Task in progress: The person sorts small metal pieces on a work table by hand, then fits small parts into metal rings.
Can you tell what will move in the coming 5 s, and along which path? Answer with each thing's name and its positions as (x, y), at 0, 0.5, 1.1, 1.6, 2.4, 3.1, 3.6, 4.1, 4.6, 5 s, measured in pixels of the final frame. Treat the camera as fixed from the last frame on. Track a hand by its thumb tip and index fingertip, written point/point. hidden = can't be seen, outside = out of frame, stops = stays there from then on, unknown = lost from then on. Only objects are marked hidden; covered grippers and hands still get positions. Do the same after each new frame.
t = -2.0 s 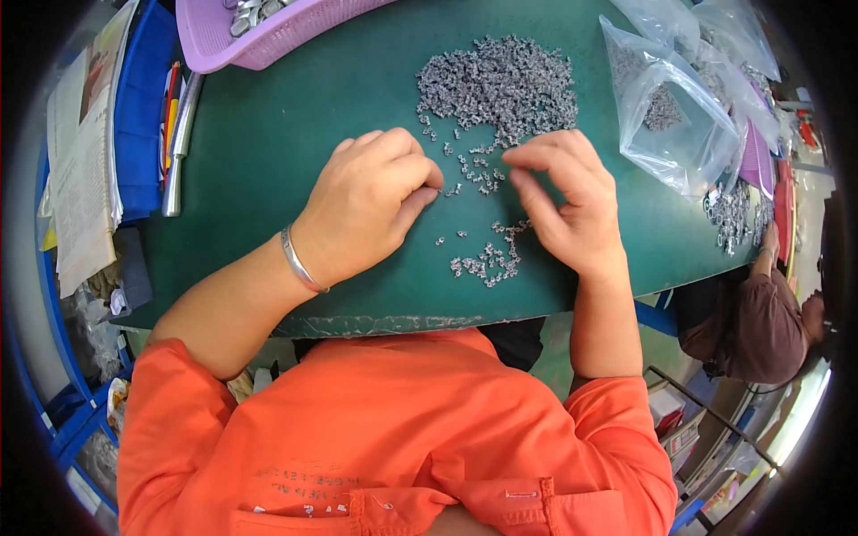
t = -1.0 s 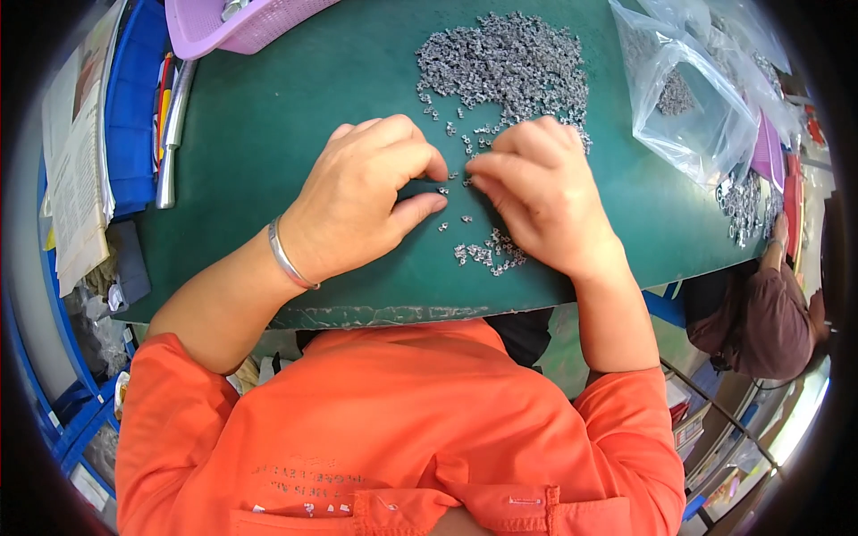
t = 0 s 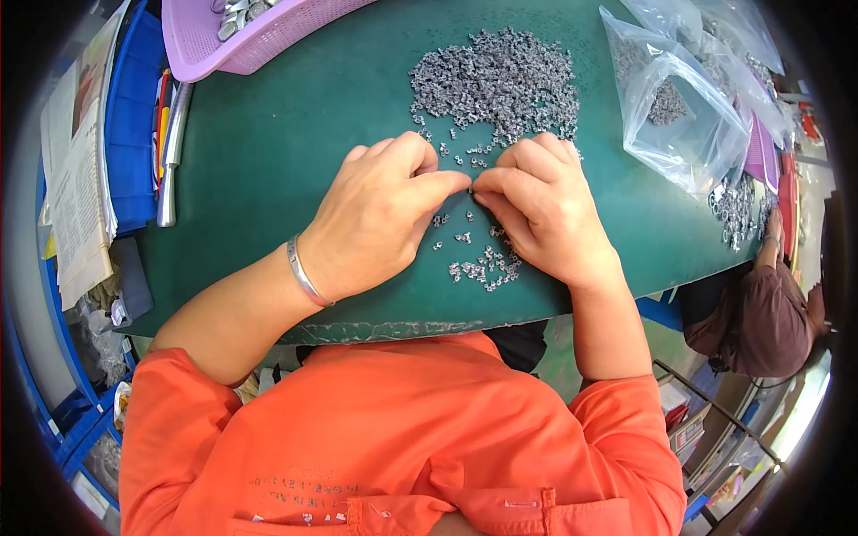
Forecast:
left hand: (426, 201)/(456, 179) (431, 185)/(446, 165) (436, 201)/(442, 195) (439, 201)/(444, 194) (437, 200)/(442, 196) (448, 218)/(454, 214) (449, 218)/(452, 213) (453, 208)/(480, 168) (446, 196)/(465, 162) (439, 191)/(450, 177)
right hand: (489, 198)/(487, 186) (509, 196)/(509, 188) (479, 199)/(482, 195) (514, 193)/(512, 185) (537, 190)/(536, 182) (510, 192)/(512, 180) (506, 191)/(501, 182) (516, 180)/(504, 170) (503, 158)/(501, 151) (524, 141)/(523, 133)

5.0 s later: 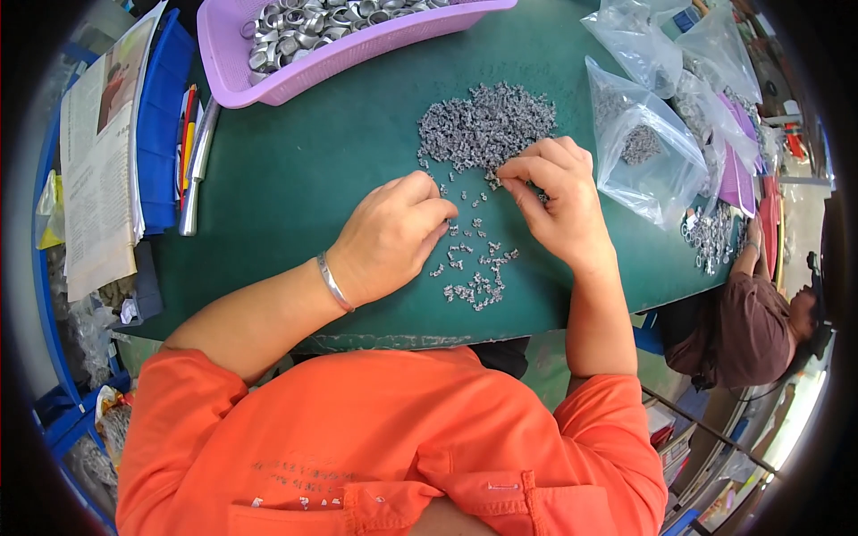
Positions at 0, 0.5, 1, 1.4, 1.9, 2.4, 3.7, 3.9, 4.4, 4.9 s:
left hand: (437, 224)/(447, 212) (437, 230)/(444, 222) (434, 226)/(439, 219) (434, 228)/(440, 221) (414, 195)/(426, 180) (419, 213)/(436, 187) (401, 186)/(418, 164) (409, 192)/(423, 174) (414, 196)/(415, 185) (464, 141)/(469, 135)
right hand: (511, 183)/(510, 176) (500, 210)/(500, 204) (495, 216)/(498, 211) (524, 211)/(522, 208) (494, 215)/(481, 205) (500, 204)/(477, 184) (466, 199)/(448, 189) (475, 200)/(459, 191) (479, 222)/(462, 217) (496, 204)/(487, 197)

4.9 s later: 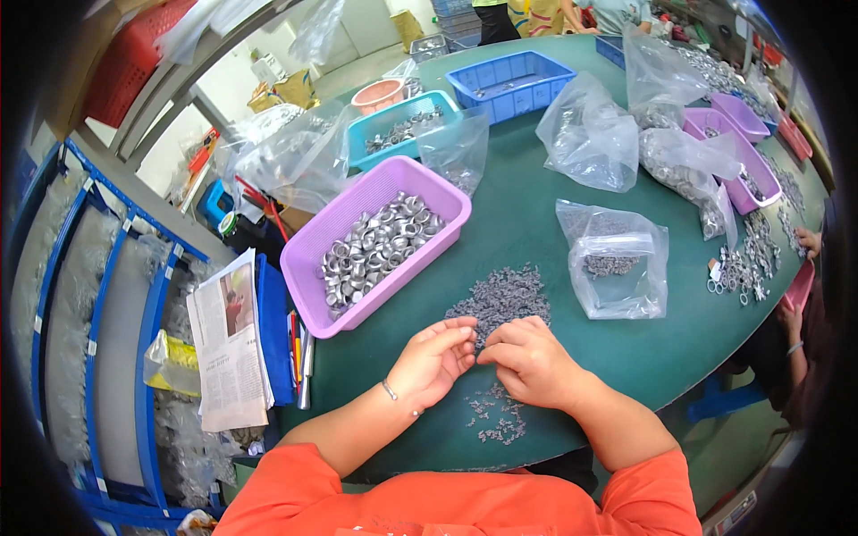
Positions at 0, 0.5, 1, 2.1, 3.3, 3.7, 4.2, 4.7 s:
left hand: (466, 330)/(472, 322) (498, 110)/(500, 107) (475, 114)/(483, 116) (370, 151)/(376, 143) (470, 415)/(483, 391) (473, 419)/(484, 397) (473, 418)/(484, 407) (472, 420)/(483, 406)
right hand: (501, 364)/(488, 363) (497, 359)/(486, 354) (509, 336)/(497, 332) (538, 305)/(524, 301) (564, 351)/(562, 324) (546, 326)/(532, 310) (534, 362)/(508, 358) (543, 383)/(524, 377)

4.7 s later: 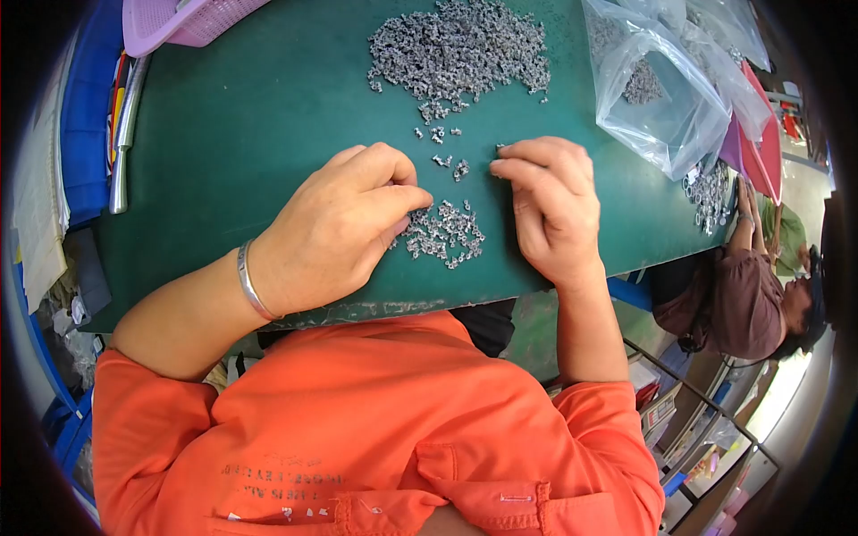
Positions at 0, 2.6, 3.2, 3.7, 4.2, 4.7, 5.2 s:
right hand: (514, 186)/(495, 167) (513, 190)/(516, 178) (511, 206)/(517, 197) (512, 198)/(509, 187) (537, 200)/(546, 194) (509, 214)/(514, 203) (511, 215)/(512, 206)

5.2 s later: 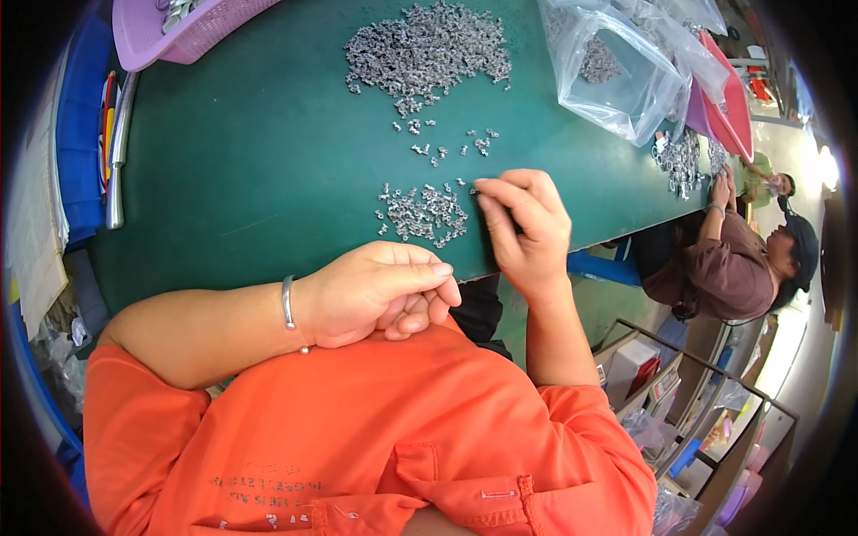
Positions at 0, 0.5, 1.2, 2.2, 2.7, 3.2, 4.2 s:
right hand: (488, 197)/(488, 188) (477, 208)/(473, 192) (492, 173)/(497, 167) (493, 172)/(494, 163) (486, 192)/(492, 184) (492, 177)/(490, 167) (501, 167)/(498, 159)

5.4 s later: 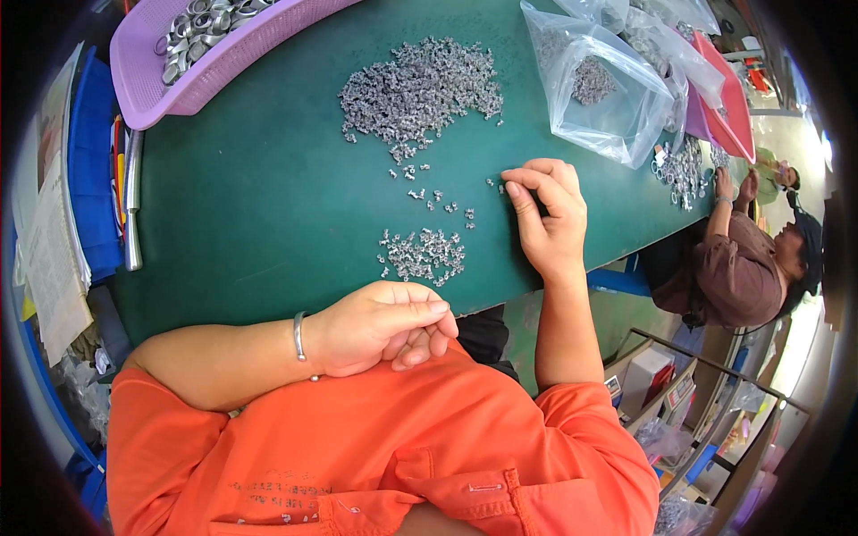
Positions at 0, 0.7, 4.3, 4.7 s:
right hand: (508, 186)/(510, 177) (510, 201)/(514, 191) (466, 210)/(468, 205) (472, 188)/(471, 183)

